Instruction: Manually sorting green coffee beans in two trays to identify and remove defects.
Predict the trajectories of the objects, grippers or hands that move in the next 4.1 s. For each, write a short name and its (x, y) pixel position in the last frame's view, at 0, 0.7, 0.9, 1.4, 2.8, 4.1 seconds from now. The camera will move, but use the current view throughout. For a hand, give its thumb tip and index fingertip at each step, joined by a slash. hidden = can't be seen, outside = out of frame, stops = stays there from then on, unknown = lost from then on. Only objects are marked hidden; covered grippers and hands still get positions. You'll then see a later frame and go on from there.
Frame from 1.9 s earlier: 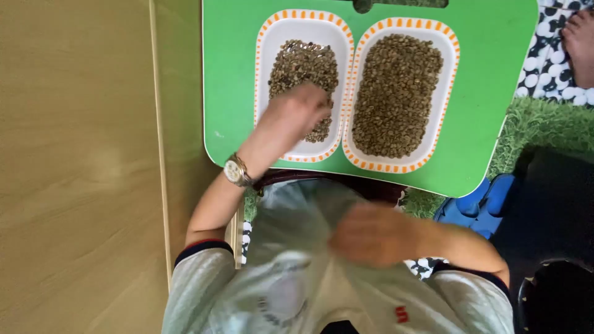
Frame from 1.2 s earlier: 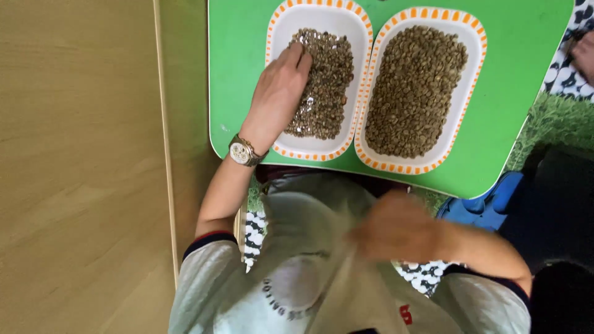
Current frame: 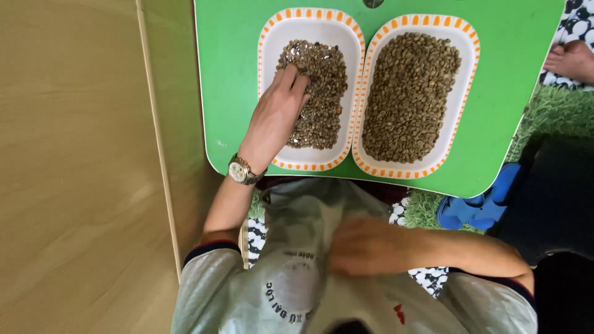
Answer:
left hand: (305, 98)/(305, 86) (309, 93)/(308, 90) (312, 92)/(312, 91) (311, 116)/(307, 114) (336, 120)/(332, 120) (297, 60)/(298, 48)
right hand: (340, 267)/(333, 264) (334, 229)/(334, 231) (358, 185)/(356, 179) (324, 86)/(325, 85) (398, 116)/(403, 116) (404, 124)/(408, 116)

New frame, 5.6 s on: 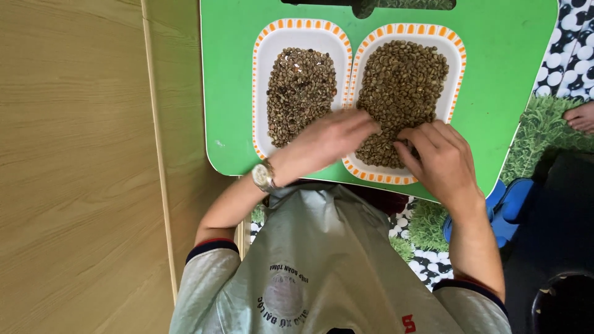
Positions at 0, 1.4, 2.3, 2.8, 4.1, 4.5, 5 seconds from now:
left hand: (356, 129)/(374, 126) (316, 79)/(321, 67) (306, 121)/(309, 109) (283, 85)/(281, 76) (334, 102)/(332, 101) (405, 142)/(395, 139) (327, 136)/(311, 124)
right hand: (399, 141)/(402, 137) (384, 93)/(384, 88) (373, 96)/(375, 84) (301, 77)/(303, 66) (361, 93)/(365, 94) (414, 130)/(427, 135) (370, 134)/(381, 132)

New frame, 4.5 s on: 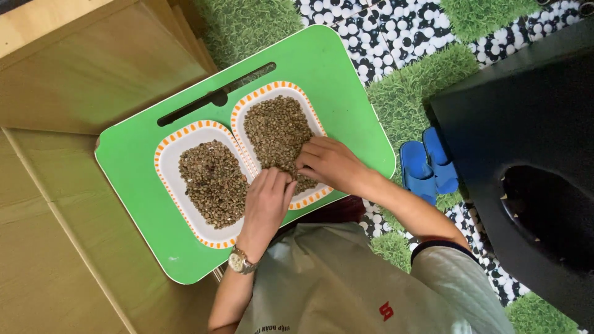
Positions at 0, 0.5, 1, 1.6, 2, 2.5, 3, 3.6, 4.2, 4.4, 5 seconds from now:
left hand: (298, 180)/(289, 182) (248, 210)/(231, 210) (246, 221)/(234, 219) (238, 221)/(235, 217) (236, 221)/(233, 218) (236, 220)/(231, 220) (251, 203)/(249, 213) (277, 187)/(274, 180) (233, 205)/(227, 204) (220, 224)/(212, 217) (218, 226)/(214, 220)
right hand: (296, 168)/(306, 166) (270, 191)/(277, 184) (249, 213)/(251, 206) (247, 216)/(246, 207) (244, 215)/(242, 209) (244, 213)/(244, 210) (255, 198)/(259, 192) (273, 185)/(280, 180) (283, 182)/(282, 178) (290, 183)/(291, 180) (277, 190)/(273, 180)

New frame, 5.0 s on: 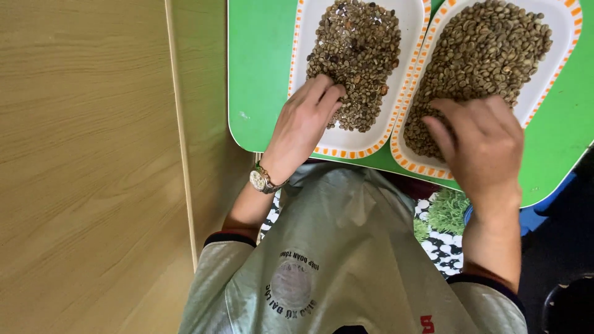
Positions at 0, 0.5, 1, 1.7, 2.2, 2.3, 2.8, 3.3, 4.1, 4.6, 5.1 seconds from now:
left hand: (339, 104)/(341, 94) (337, 109)/(344, 94) (344, 91)/(348, 93) (371, 91)/(370, 91) (451, 118)/(452, 116) (470, 120)/(469, 120) (387, 102)/(381, 88) (344, 112)/(340, 97) (337, 113)/(338, 109) (335, 107)/(334, 104) (338, 98)/(338, 101)
right hand: (427, 115)/(438, 102) (396, 111)/(405, 103) (370, 98)/(375, 96) (383, 79)/(387, 89) (492, 110)/(499, 112) (496, 109)/(503, 110) (455, 104)/(469, 103) (382, 93)/(391, 99) (348, 108)/(362, 105) (360, 103)/(362, 103) (349, 101)/(355, 97)

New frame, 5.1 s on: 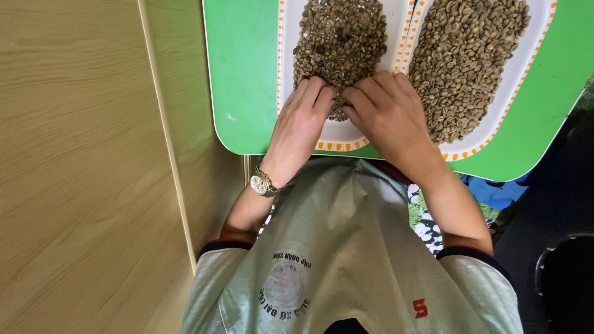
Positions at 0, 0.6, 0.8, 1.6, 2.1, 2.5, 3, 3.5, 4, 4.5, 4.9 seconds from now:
left hand: (331, 95)/(331, 98) (334, 93)/(328, 99) (335, 95)/(330, 99) (439, 114)/(427, 116) (347, 86)/(337, 67) (309, 112)/(301, 99) (294, 101)/(284, 94) (297, 96)/(289, 95) (292, 93)/(291, 98) (303, 91)/(295, 95) (340, 115)/(334, 123)
right hand: (342, 96)/(348, 92) (341, 96)/(349, 97) (383, 104)/(388, 103) (455, 98)/(467, 95) (388, 102)/(402, 86) (322, 102)/(326, 96) (306, 106)/(311, 88) (312, 101)/(315, 92) (361, 114)/(360, 111) (434, 110)/(435, 103) (425, 113)/(430, 109)

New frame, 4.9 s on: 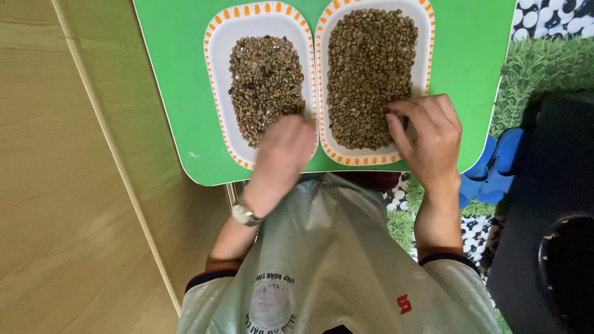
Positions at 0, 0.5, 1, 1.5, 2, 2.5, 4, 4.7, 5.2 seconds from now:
left hand: (314, 126)/(311, 133) (310, 140)/(311, 143) (268, 106)/(265, 99) (269, 109)/(268, 100) (267, 106)/(270, 102) (275, 94)/(278, 93) (243, 107)/(237, 89) (249, 108)/(242, 93) (246, 106)/(241, 95)
right hand: (389, 110)/(392, 106) (351, 142)/(360, 127) (343, 131)/(349, 120) (291, 113)/(292, 106) (291, 105)/(294, 102) (363, 96)/(370, 96) (287, 75)/(275, 49) (273, 65)/(266, 57) (273, 89)/(263, 78)

